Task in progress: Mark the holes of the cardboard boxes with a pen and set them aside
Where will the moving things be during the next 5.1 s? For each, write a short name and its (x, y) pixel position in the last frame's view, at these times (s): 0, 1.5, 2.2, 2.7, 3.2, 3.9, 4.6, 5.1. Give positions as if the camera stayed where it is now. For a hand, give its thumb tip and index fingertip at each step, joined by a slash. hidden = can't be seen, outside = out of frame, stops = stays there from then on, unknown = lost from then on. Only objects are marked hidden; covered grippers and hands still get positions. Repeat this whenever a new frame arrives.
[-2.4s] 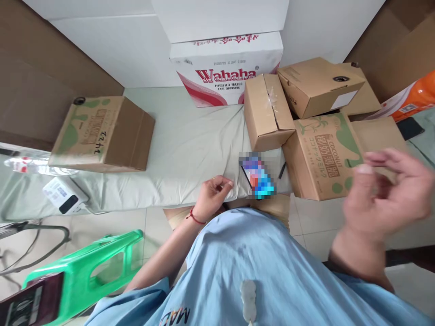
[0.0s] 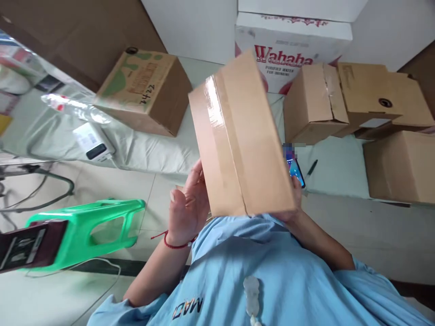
green-printed coconut cardboard box: (241, 140) (222, 156) (223, 147) (215, 145) (238, 144) (215, 163) (225, 142) (223, 143)
left hand: (176, 186)/(212, 159) (191, 186)/(187, 176) (227, 209)/(212, 189) (217, 198)/(210, 190) unknown
right hand: (289, 178)/(258, 174) (267, 187)/(257, 173) (275, 192)/(276, 165) (278, 206)/(272, 186) (263, 196)/(251, 183) (255, 202)/(250, 176) (264, 175)/(262, 147) (276, 165)/(266, 138)

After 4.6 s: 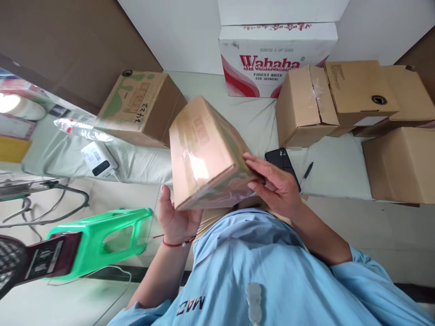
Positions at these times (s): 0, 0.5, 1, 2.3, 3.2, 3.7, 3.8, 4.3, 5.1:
green-printed coconut cardboard box: (209, 156) (202, 160) (211, 149) (216, 138) (220, 135) stops
pen with black tip: (307, 171) (307, 171) (307, 171) (352, 173) (325, 145) (316, 154) (320, 157) (320, 142) (324, 160)
left hand: (162, 183)/(187, 169) (152, 198)/(184, 185) (214, 214)/(180, 172) (240, 189)/(244, 172) (248, 177)/(245, 160) stops
right hand: (250, 186)/(244, 159) (258, 178)/(242, 153) (255, 180)/(248, 147) (351, 175)/(348, 174) (271, 156)/(269, 153) (264, 167)/(264, 167) (267, 167)/(268, 169) (272, 151)/(269, 152) (269, 172)/(267, 172)

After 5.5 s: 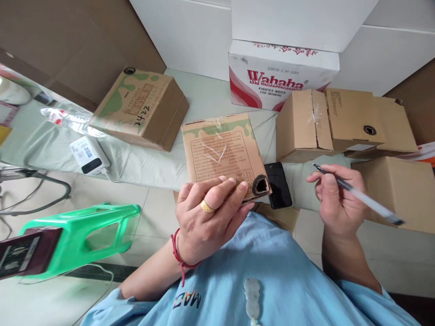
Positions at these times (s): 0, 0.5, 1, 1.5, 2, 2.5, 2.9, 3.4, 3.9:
green-printed coconut cardboard box: (225, 156) (226, 156) (230, 166) (233, 185) (237, 198) (249, 189) (252, 180) (246, 177) (260, 186)
pen with black tip: (358, 194) (315, 190) (317, 183) stops
black smartphone: (278, 185) (278, 185) (279, 185) (282, 199) outside hidden hidden outside (299, 207)
left hand: (247, 199)/(249, 186) (246, 197)/(247, 185) (245, 206)/(254, 206) (241, 227)/(254, 232) (246, 238)/(264, 241) (260, 236)/(273, 234) (257, 228)/(272, 228) (247, 224)/(260, 220) (251, 212)/(233, 185)
right hand: (320, 180)/(316, 171) (318, 191)/(317, 181) (269, 196)/(287, 180) (273, 202)/(287, 190) (278, 254)/(317, 231) (271, 277)/(324, 275) (267, 278)/(322, 280) (278, 259)/(331, 255) (280, 210)/(303, 198)

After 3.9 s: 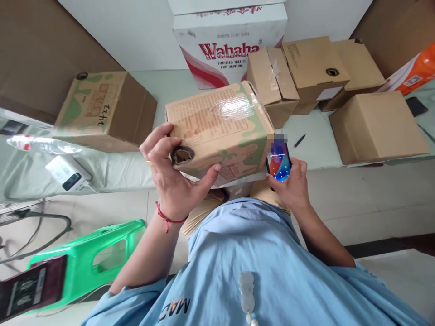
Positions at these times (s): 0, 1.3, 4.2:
green-printed coconut cardboard box: (219, 133) hidden (136, 169)
right hand: (268, 175)/(287, 158) (213, 196)/(206, 173) (197, 188)/(189, 162)

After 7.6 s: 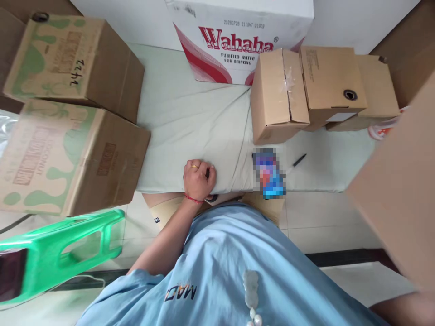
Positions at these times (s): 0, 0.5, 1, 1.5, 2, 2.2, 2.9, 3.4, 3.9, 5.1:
plain brown cardboard box: hidden (219, 166) (217, 159) (218, 161) (223, 153) (190, 157) (207, 153) (193, 159) (206, 163) (223, 169)
left hand: (213, 167)/(211, 173) (156, 181)/(177, 174) (190, 195)/(186, 174) (192, 204)/(172, 167) unknown

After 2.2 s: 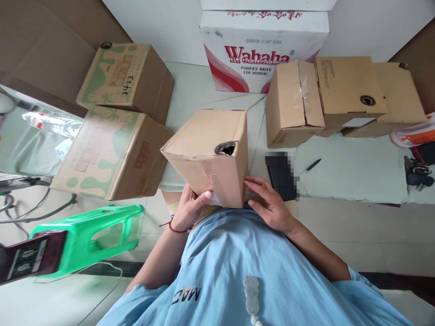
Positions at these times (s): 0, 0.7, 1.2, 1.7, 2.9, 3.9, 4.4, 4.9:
plain brown cardboard box: (209, 156) (224, 153) (212, 158) (224, 162) (241, 166) (243, 174) (249, 170) (215, 192)
left hand: (212, 190)/(211, 173) (199, 175)/(208, 174) (202, 182)/(208, 180) (178, 179)/(212, 212) (232, 195)/(229, 204) (225, 212)/(211, 183) (223, 220)/(200, 185) (206, 198)/(204, 184)
right hand: (249, 202)/(243, 183) (248, 196)/(257, 165) (247, 201)/(241, 178) (266, 202)/(268, 161) (253, 206)/(261, 214) (264, 208)/(257, 203) (273, 203)/(272, 186) (258, 221)/(252, 193)

